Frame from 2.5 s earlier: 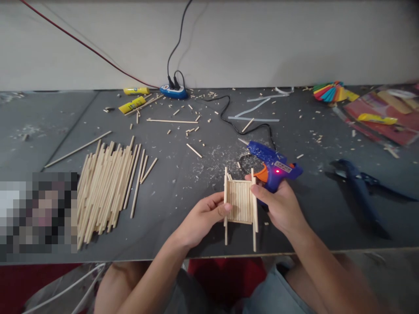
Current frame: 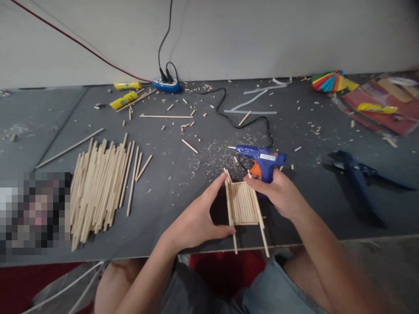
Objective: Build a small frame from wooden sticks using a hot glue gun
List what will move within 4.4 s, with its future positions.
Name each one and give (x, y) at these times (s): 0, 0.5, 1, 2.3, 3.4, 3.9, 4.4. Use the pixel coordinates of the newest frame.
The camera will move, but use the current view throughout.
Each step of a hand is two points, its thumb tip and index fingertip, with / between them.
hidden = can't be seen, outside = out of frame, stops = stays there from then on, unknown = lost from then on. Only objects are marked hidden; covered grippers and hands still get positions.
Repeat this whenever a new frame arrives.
wooden stick frame: (244, 204) (244, 205) (244, 203) (227, 209) (225, 208) (228, 204) (233, 200)
blue hot glue gun: (264, 160) (265, 160) (266, 159) (270, 182) (268, 182) (271, 174) (271, 165)
left hand: (233, 232)/(224, 173) (232, 233)/(225, 174) (235, 235)/(224, 173) (216, 186)/(221, 183) (215, 188)/(220, 185) (219, 192)/(225, 193) (228, 192)/(233, 186)
right hand: (248, 180)/(249, 172) (248, 180)/(250, 173) (248, 179)/(248, 172) (234, 206)/(239, 192) (234, 204)/(238, 192) (240, 197)/(241, 186) (246, 186)/(245, 176)

